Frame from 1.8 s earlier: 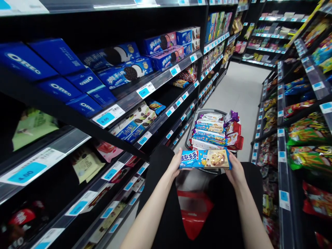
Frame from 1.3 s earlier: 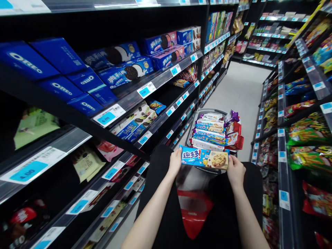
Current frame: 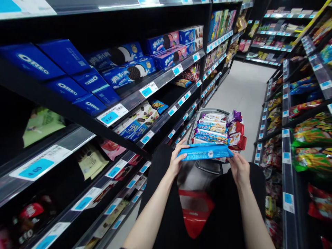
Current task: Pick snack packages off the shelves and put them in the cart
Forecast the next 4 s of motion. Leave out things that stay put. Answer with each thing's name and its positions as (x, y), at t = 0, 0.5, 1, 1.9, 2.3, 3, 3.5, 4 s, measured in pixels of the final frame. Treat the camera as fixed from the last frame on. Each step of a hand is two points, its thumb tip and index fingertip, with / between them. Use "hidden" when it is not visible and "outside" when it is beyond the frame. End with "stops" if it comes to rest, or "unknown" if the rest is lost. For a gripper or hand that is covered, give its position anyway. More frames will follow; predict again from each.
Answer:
blue Chips Ahoy cookie pack: (206, 152) (208, 153) (210, 161) (211, 161) (211, 161) (210, 161) (206, 150) (212, 134)
left hand: (186, 154)/(189, 147) (187, 154)/(190, 148) (186, 147)/(192, 158) (188, 156)/(192, 154) (188, 156)/(192, 154) (191, 168)/(191, 153) (192, 138)/(191, 139) (205, 125)/(200, 125)
right hand: (234, 155)/(231, 152) (237, 156)/(232, 151) (238, 155)/(235, 158) (233, 159)/(233, 156) (234, 159)/(233, 156) (228, 167)/(224, 158) (234, 151)/(230, 150) (236, 150)/(232, 150)

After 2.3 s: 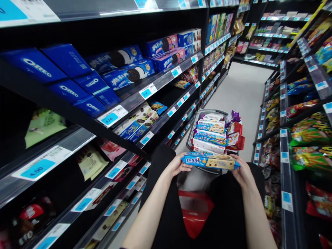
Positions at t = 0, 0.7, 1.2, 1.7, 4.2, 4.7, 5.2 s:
blue Chips Ahoy cookie pack: (210, 161) (208, 161) (205, 150) (211, 134) stops
blue Chips Ahoy cookie pack: hidden hidden hidden hidden (178, 84) (201, 138) (207, 155)
left hand: (187, 156)/(191, 154) (190, 168)/(190, 153) (191, 138)/(190, 140) (204, 125)/(199, 125) (175, 86)/(174, 88) (179, 133)/(180, 132) (193, 158)/(189, 146)
right hand: (232, 159)/(232, 155) (226, 166)/(222, 157) (233, 150)/(228, 150) (235, 149)/(231, 150) unknown

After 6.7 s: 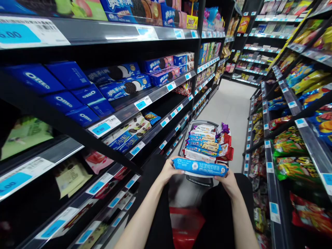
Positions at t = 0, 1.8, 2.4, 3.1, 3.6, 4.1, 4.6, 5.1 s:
left hand: (184, 173)/(183, 160) (185, 165)/(184, 160) (187, 174)/(189, 161) (187, 163)/(189, 163) (187, 162)/(189, 163) (187, 162)/(187, 160) (178, 162)/(186, 157) (184, 164)/(184, 158)
right hand: (214, 178)/(216, 165) (221, 171)/(217, 159) (226, 165)/(219, 165) (224, 165)/(220, 167) (222, 165)/(219, 170) (223, 164)/(219, 167) (229, 166)/(222, 162) (218, 170)/(218, 164)

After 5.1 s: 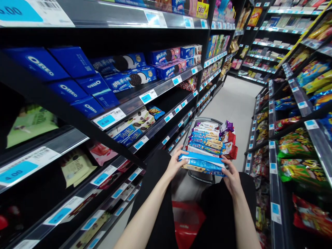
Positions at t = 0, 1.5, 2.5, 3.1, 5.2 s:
blue Chips Ahoy cookie pack: (202, 163) (201, 170) (206, 170) (205, 171) (199, 170)
left hand: (188, 161)/(188, 155) (188, 161)/(186, 163) (185, 158)/(185, 160) (187, 160)/(184, 162) (184, 154)/(180, 161)
right hand: (223, 168)/(223, 162) (218, 169)/(219, 171) (226, 166)/(226, 170) (225, 167)/(223, 170) (217, 170)/(221, 172)

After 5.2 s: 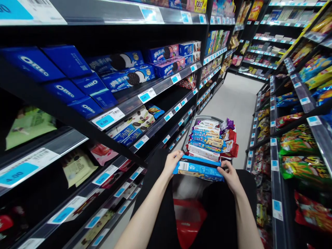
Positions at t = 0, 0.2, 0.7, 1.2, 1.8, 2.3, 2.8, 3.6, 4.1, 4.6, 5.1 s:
blue Chips Ahoy cookie pack: (200, 169) (199, 170) (201, 168) (200, 167) (204, 163) (200, 162) (201, 160) (202, 160) (198, 159) (198, 159) (204, 160)
left hand: (184, 152)/(180, 160) (184, 155)/(178, 162) (182, 157)/(177, 161) (178, 152)/(175, 157) (183, 150)/(182, 154) (174, 148)/(172, 155) (175, 150)/(175, 156) (179, 150)/(178, 147) (173, 150)/(175, 151) (174, 150)/(175, 151) (179, 151)/(180, 152)
right hand: (217, 168)/(221, 170) (218, 167)/(223, 172) (226, 164)/(226, 170) (227, 164)/(225, 167) (229, 161)/(227, 163) (223, 163)/(223, 166) (225, 162)/(224, 166) (225, 162)/(228, 161) (221, 162)/(221, 162) (222, 161)/(221, 161) (226, 162)/(226, 161)

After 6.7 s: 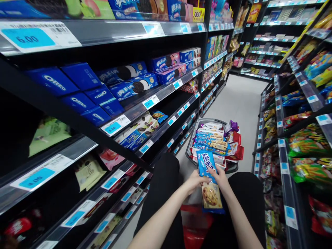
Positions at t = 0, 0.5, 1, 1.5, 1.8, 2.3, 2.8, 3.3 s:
blue Chips Ahoy cookie pack: (210, 181) (199, 165) (209, 163) (207, 163) (208, 163) (209, 163) (207, 162) (210, 163)
left hand: (212, 180)/(210, 173) (190, 159)/(190, 156) (183, 153)/(186, 153) (184, 153)/(186, 159) (185, 153)/(187, 158) (185, 152)/(187, 152) (188, 156)/(188, 154) (189, 161)/(190, 151)

